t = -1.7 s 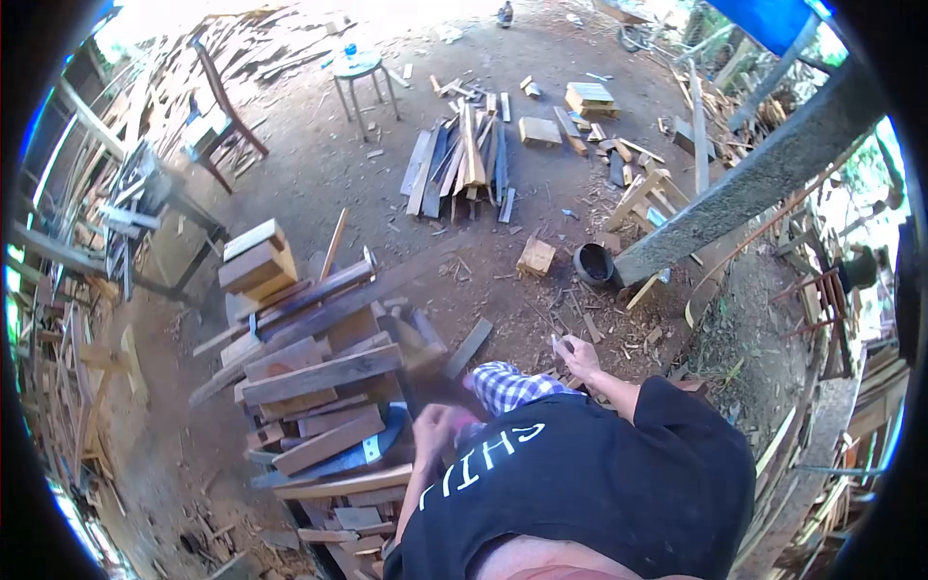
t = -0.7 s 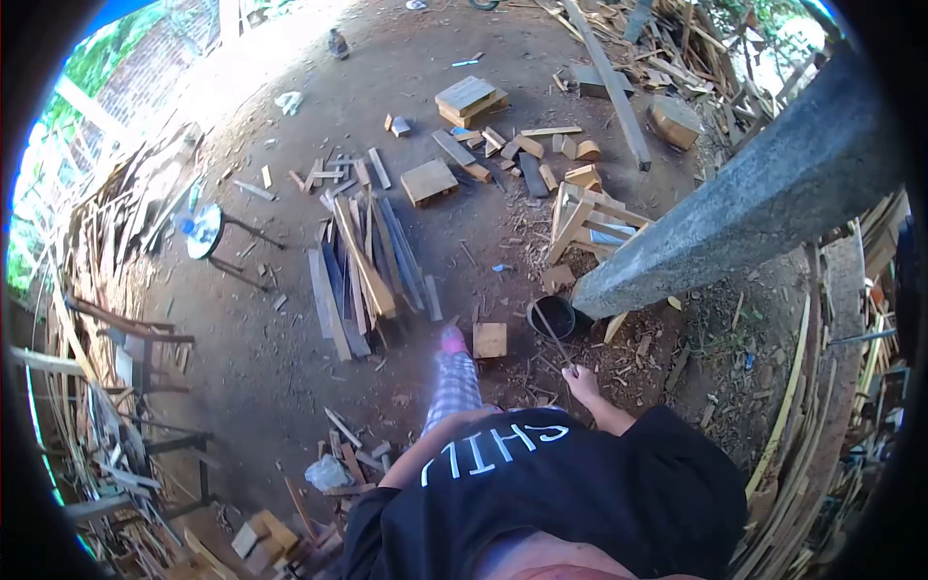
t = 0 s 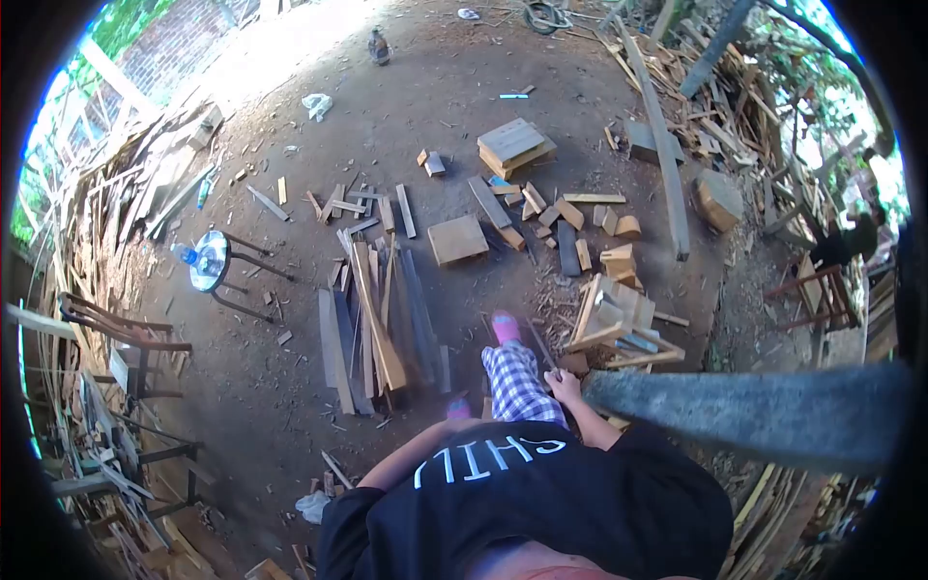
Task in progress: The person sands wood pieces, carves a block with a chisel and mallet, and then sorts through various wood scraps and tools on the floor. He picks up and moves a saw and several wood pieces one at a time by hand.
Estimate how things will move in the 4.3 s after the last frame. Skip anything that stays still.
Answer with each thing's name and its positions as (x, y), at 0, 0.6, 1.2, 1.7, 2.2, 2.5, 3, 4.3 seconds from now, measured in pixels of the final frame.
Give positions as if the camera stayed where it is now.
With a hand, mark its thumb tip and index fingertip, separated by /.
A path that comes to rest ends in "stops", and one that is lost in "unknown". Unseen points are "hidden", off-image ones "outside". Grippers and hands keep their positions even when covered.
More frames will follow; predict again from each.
long metal blade with dark handle: (541, 345) (562, 235) (478, 207) (427, 195) (433, 195) (423, 200) (424, 228) (507, 210)
left hand: (505, 402)/(504, 413) (522, 283)/(528, 298) (423, 284)/(424, 292) (402, 293)/(403, 298) (432, 289)/(436, 293) (432, 281)/(429, 285) (451, 284)/(446, 289) (508, 218)/(512, 230)
right hand: (544, 374)/(552, 376) (569, 243)/(578, 252) (510, 220)/(518, 222) (455, 196)/(465, 197) (459, 191)/(470, 195) (448, 202)/(454, 204) (443, 229)/(450, 230) (522, 222)/(522, 234)

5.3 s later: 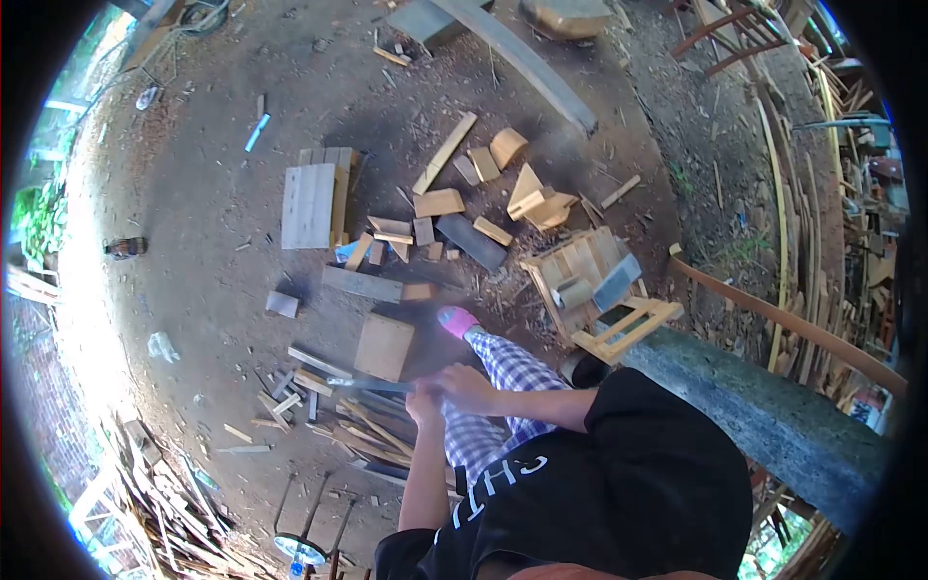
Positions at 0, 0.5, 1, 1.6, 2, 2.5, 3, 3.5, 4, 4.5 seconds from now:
long metal blade with dark handle: (386, 386) (377, 392) (341, 400) (341, 446) (339, 485) (391, 555) (439, 576) (429, 578) (422, 554) (466, 530)
left hand: (415, 384)/(418, 378) (405, 384)/(408, 379) (375, 397)/(383, 386) (380, 427)/(374, 415) (372, 469)/(366, 466) (397, 529)/(392, 527) (432, 557)/(427, 555) (418, 558)/(412, 556) (407, 532)/(404, 530) (443, 522)/(441, 517)
right hand: (444, 395)/(441, 386) (422, 398)/(424, 389) (394, 408)/(403, 396) (387, 438)/(390, 424) (388, 469)/(385, 460) (410, 547)/(417, 529) (436, 565)/(446, 557) (422, 569)/(430, 561) (414, 544)/(420, 538) (448, 530)/(452, 523)

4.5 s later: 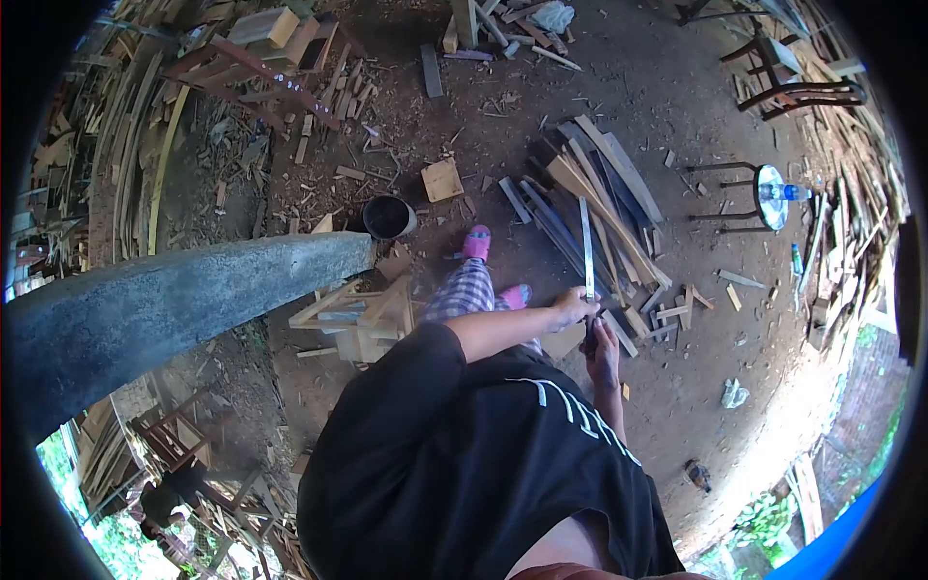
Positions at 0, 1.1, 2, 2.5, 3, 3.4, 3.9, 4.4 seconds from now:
long metal blade with dark handle: (589, 268) (528, 190) hidden hidden hidden (386, 292) (383, 307) (392, 302)
left hand: (599, 308)/(599, 300) (543, 214)/(553, 209) (241, 96)/(221, 35) (141, 448)/(98, 432) (201, 511)/(189, 510) (265, 375)/(268, 368) (345, 336)/(347, 333) (334, 322)/(342, 316)
right hand: (598, 321)/(589, 321) (540, 215)/(527, 218) (567, 215)/(562, 218) (590, 221)/(586, 226) (524, 233)/(525, 239) (405, 289)/(410, 293) (401, 307)/(407, 309) (406, 303)/(413, 305)

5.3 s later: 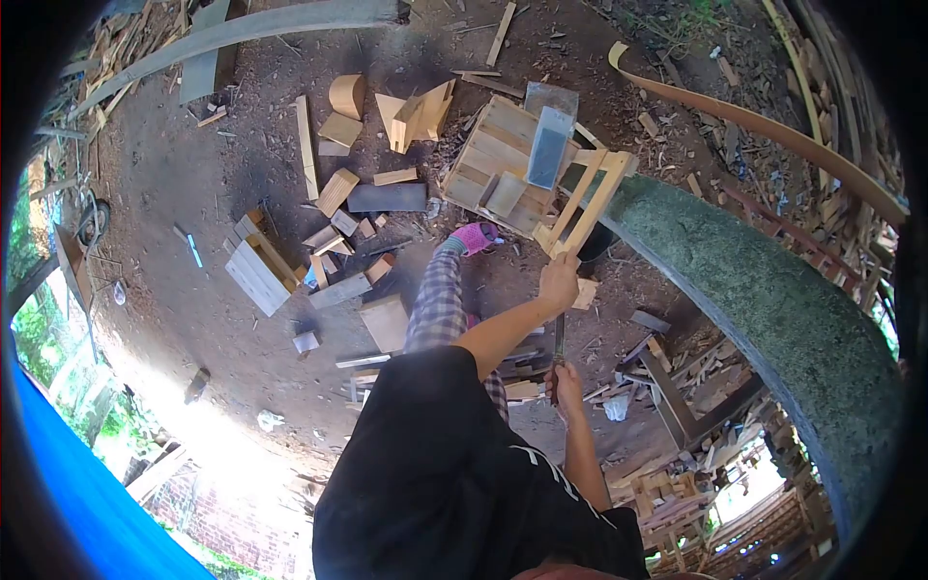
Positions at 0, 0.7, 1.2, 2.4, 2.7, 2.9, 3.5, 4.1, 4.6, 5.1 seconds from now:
long metal blade with dark handle: (558, 341) (553, 350) (554, 373) (394, 434) (422, 461) (416, 459) (372, 386) (367, 333) (352, 321) (306, 359)
long pale wood strip: (306, 146) (306, 146) (306, 146) (306, 146) (306, 146) (306, 146) (306, 146) (306, 146) (297, 176) (302, 318)
left hand: (572, 274)/(572, 249) (562, 297)/(565, 279) (534, 352)/(536, 339) (523, 420)/(525, 414) (475, 447)/(476, 435) (424, 465)/(426, 448) (394, 387)/(401, 380) (379, 336)/(383, 334) (367, 332)/(371, 329) (318, 355)/(322, 348)
right hand: (559, 366)/(552, 370) (553, 371)/(547, 374) (543, 403)/(535, 406) (388, 432)/(388, 424) (425, 455)/(431, 450) (423, 454)/(433, 452) (343, 317)/(347, 317) (307, 203)/(312, 197) (299, 212)/(301, 214) (317, 362)/(321, 364)

